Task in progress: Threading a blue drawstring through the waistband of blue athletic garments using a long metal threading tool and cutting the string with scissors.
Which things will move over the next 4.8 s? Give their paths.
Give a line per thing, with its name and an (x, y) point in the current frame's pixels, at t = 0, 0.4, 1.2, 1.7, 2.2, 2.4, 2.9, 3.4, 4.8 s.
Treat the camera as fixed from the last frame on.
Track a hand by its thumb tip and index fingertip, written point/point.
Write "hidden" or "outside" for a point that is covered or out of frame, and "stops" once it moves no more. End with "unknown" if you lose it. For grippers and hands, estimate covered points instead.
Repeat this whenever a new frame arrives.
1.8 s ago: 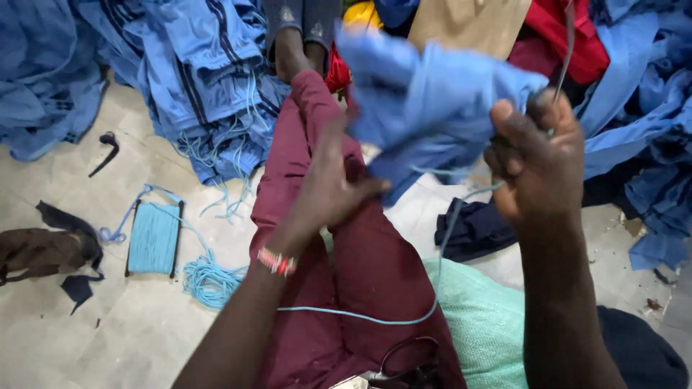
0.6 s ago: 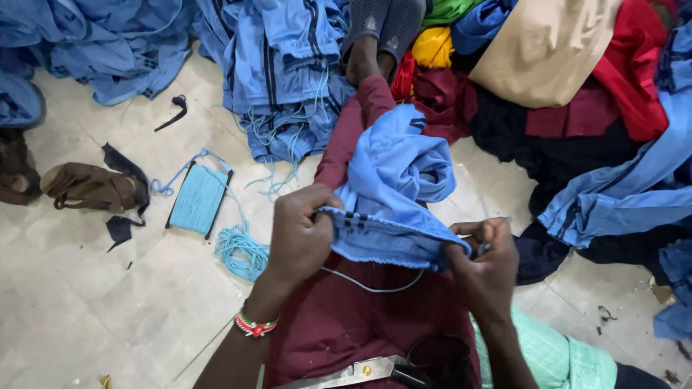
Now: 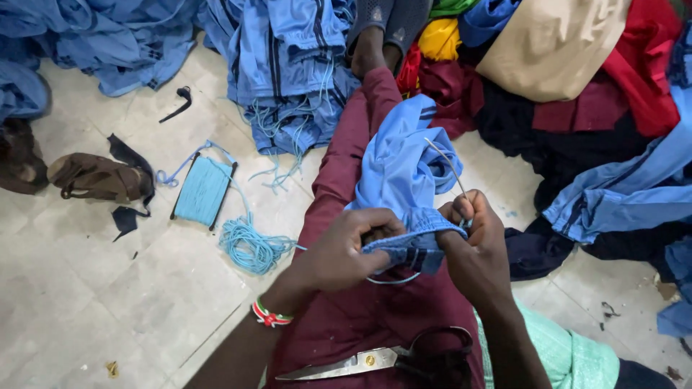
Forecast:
blue athletic trousers with navy stripes: (409, 182) (404, 206) (393, 196) (390, 199) (399, 198) (398, 198) (396, 198) (398, 191) (382, 194)
long metal threading tool: (452, 171) (476, 184) (419, 189) (567, 172) (428, 251) (424, 246) hidden hidden hidden
light blue drawstring cord: (389, 282) (247, 240) (254, 238) (501, 245) (300, 244) (296, 243) (286, 240) (277, 238) (251, 247)
left hand: (392, 259)/(405, 243) (343, 231)/(355, 233) (369, 222)/(388, 210) (385, 240)/(389, 215) (397, 264)/(404, 248) (383, 250)/(410, 238) (390, 260)/(413, 230) (381, 261)/(395, 230) (360, 248)/(357, 251)
right hand: (442, 236)/(460, 221) (465, 242)/(489, 218) (389, 263)/(450, 250) (516, 214)/(560, 216) (450, 251)/(484, 288) (447, 248)/(481, 284) (425, 240)/(438, 256) (381, 254)/(364, 231) (381, 229)/(393, 237)

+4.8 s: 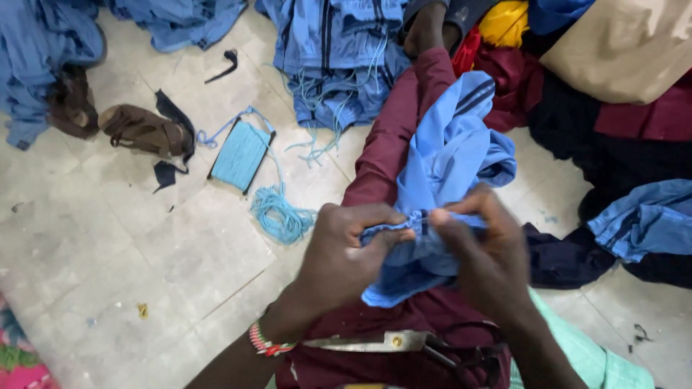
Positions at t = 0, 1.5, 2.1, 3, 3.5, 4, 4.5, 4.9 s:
blue athletic trousers with navy stripes: (446, 178) (440, 179) (437, 188) (442, 197) (442, 207) (444, 210) (444, 196) (445, 209)
light blue drawstring cord: (303, 216) (307, 229) (322, 224) (352, 225) (354, 222) (354, 227) (320, 224) (285, 221)
left hand: (416, 232)/(412, 235) (432, 241)/(428, 237) (429, 250)/(422, 264) (456, 269)/(422, 284) (428, 264)/(435, 260) (431, 263)/(414, 283) (446, 249)/(438, 238) (380, 242)/(410, 235)
right hand: (438, 215)/(448, 225) (419, 248)/(416, 210) (409, 264)/(428, 200) (523, 274)/(441, 253) (487, 283)/(526, 287) (498, 304)/(494, 198) (439, 252)/(446, 219) (492, 233)/(507, 246)

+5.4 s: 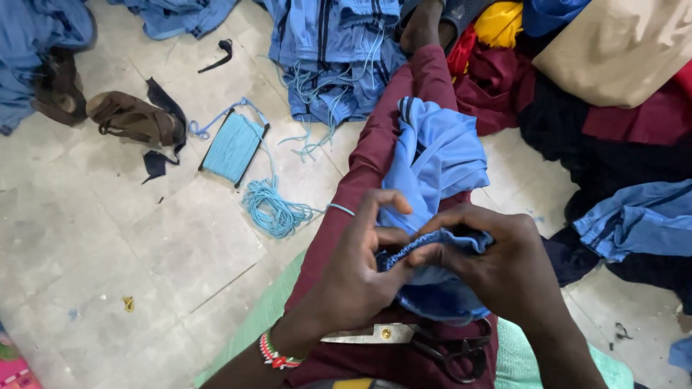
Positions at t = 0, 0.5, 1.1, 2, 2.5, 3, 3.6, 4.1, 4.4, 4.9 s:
blue athletic trousers with navy stripes: (435, 189) (427, 196) (429, 197) (433, 187) (435, 171) (438, 176) (433, 181) (435, 187) (434, 189) (440, 167)
light blue drawstring cord: (338, 207) (332, 207) (338, 214) (289, 200) (294, 203) (301, 210) (319, 233) (306, 231) (318, 230) (336, 227)
left hand: (430, 258)/(409, 214) (424, 250)/(411, 259) (434, 239)/(386, 266) (406, 201)/(410, 212) (426, 209)/(425, 199) (432, 217)/(420, 229) (431, 236)/(426, 238) (392, 241)/(415, 228) (432, 233)/(429, 247) (429, 199)/(434, 180)
right hand: (415, 253)/(421, 237) (431, 232)/(446, 250) (477, 229)/(473, 247) (443, 285)/(453, 155) (421, 222)/(426, 196) (466, 208)/(475, 204) (442, 221)/(457, 238) (442, 219)/(455, 221) (448, 222)/(465, 232) (469, 207)/(458, 209)

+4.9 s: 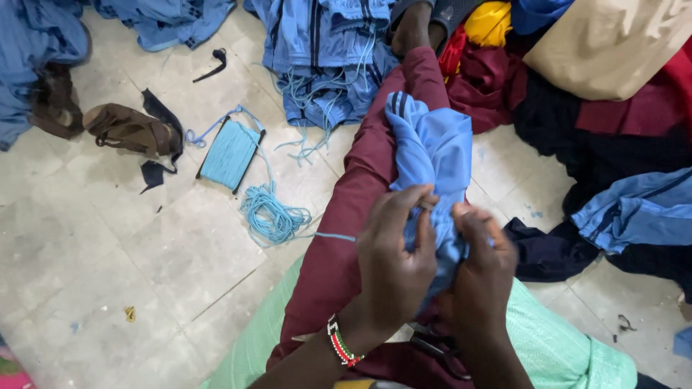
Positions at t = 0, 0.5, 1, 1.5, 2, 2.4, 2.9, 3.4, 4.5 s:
blue athletic trousers with navy stripes: (435, 173) (435, 173) (437, 183) (430, 197) (418, 207) (428, 188) (430, 195) (433, 188) (393, 221)
long metal threading tool: hidden hidden hidden hidden (482, 206) (508, 231) (513, 255) (505, 235) hidden
light blue drawstring cord: (333, 236) (329, 227) (372, 201) (374, 204) (462, 241) (479, 263) (477, 261) (446, 250) (355, 169)
left hand: (424, 206)/(429, 187) (399, 187)/(425, 214) (421, 237)/(416, 235) (424, 261)/(408, 248) (408, 323)/(392, 312) (458, 257)/(462, 261) (457, 250)/(458, 255) (451, 243)/(452, 237) (296, 178)/(292, 178)
right hand: (465, 212)/(454, 214) (453, 213)/(435, 207) (525, 180)/(465, 185) (506, 164)/(471, 191) (542, 148)/(523, 171) (577, 144)/(554, 194) (554, 166)/(530, 222) (443, 256)/(451, 278) outside

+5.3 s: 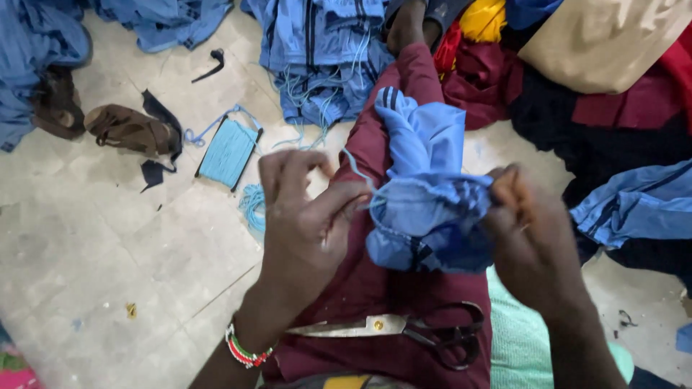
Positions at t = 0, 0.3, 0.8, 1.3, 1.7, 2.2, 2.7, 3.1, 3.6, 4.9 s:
blue athletic trousers with navy stripes: (427, 184) (429, 190) (438, 196) (430, 185) (406, 171) (416, 181) (431, 195) (433, 193) (416, 193) (416, 193)
long metal threading tool: (523, 227) (526, 223) (566, 223) (493, 232) hidden hidden hidden hidden (439, 357) hidden
light blue drawstring cord: (362, 182) (351, 220) (371, 227) (264, 221) (330, 215) (367, 238) (309, 231) (372, 246) (322, 276) (283, 304)
large black-handled scissors: (387, 325) (387, 325) (387, 325) (387, 325) (387, 325) (387, 325) (387, 325) (387, 325) (382, 318) (301, 339)
left hand: (370, 189)/(369, 185) (386, 212)/(392, 195) (384, 228)/(387, 220) (413, 238)/(396, 200) (284, 151)/(283, 166) (342, 198)/(325, 230) (380, 246)/(351, 269) (372, 180)/(372, 222) (319, 241)/(313, 295) (236, 324)/(244, 334)
right hand: (487, 210)/(503, 221) (446, 219)/(502, 216) (490, 219)/(530, 213) (463, 213)/(477, 181) (485, 193)/(494, 191) (492, 207)/(499, 214) (529, 224)/(544, 254) (448, 350)/(453, 329) (458, 352)/(445, 336) outside/(364, 365)

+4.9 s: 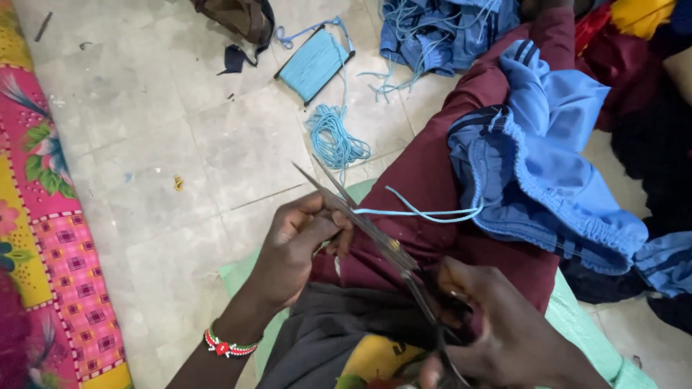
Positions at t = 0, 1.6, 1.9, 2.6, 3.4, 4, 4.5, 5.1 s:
blue athletic trousers with navy stripes: (535, 162) (586, 142) (601, 73) outside hidden hidden hidden hidden
long metal threading tool: hidden (528, 259) (610, 214) (600, 218) (589, 222) (568, 182) (546, 228) (576, 200)
light blue drawstring cord: (400, 213) (486, 221) (507, 180) (562, 127) (512, 162) (578, 204) (514, 150) (531, 162)
large black-handled scissors: (398, 254) (501, 256) stops
left hand: (344, 216)/(347, 228) (510, 201)/(560, 175) unknown
right hand: (414, 366)/(450, 299) (554, 225)/(518, 254) (586, 173)/(543, 201) (683, 135)/(619, 158) (599, 188)/(559, 197) (601, 210)/(587, 194) (584, 206)/(580, 193) (573, 209)/(580, 194)

